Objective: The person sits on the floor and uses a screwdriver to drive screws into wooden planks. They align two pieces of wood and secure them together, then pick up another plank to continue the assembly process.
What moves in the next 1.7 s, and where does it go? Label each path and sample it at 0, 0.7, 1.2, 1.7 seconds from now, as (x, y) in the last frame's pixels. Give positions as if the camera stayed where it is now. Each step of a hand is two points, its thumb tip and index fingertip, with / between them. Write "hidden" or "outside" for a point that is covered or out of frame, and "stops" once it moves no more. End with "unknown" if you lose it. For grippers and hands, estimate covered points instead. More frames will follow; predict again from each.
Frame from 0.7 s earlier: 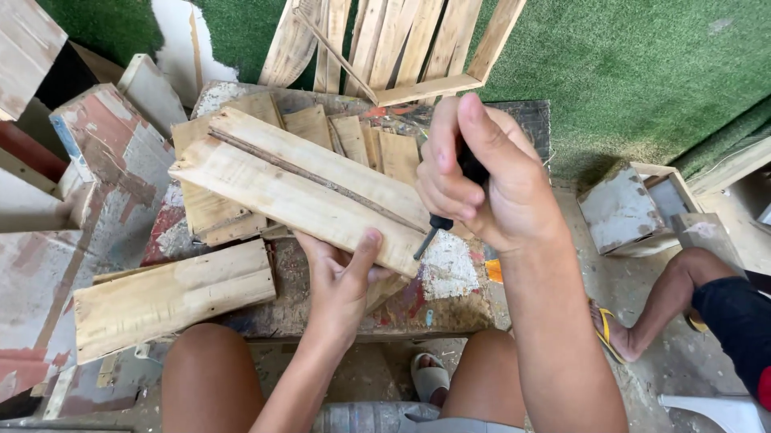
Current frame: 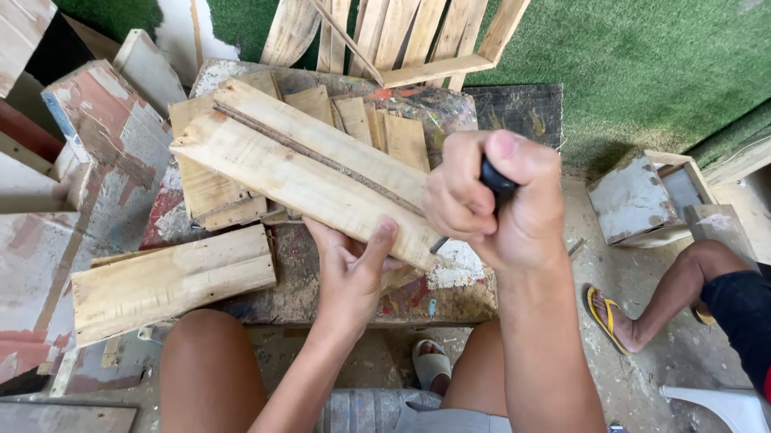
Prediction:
joined pale wooden planks: (310, 172) (316, 171) (306, 170) (306, 139)
black-handled screwdriver: (487, 186) (482, 212) (483, 217) (516, 280)
left hand: (386, 223)/(327, 188) (390, 225)/(325, 187) (379, 220)/(326, 186) (379, 216)/(375, 209)
right hand: (501, 140)/(488, 200) (524, 129)/(524, 165) (590, 138)/(559, 149) (542, 315)/(558, 277)

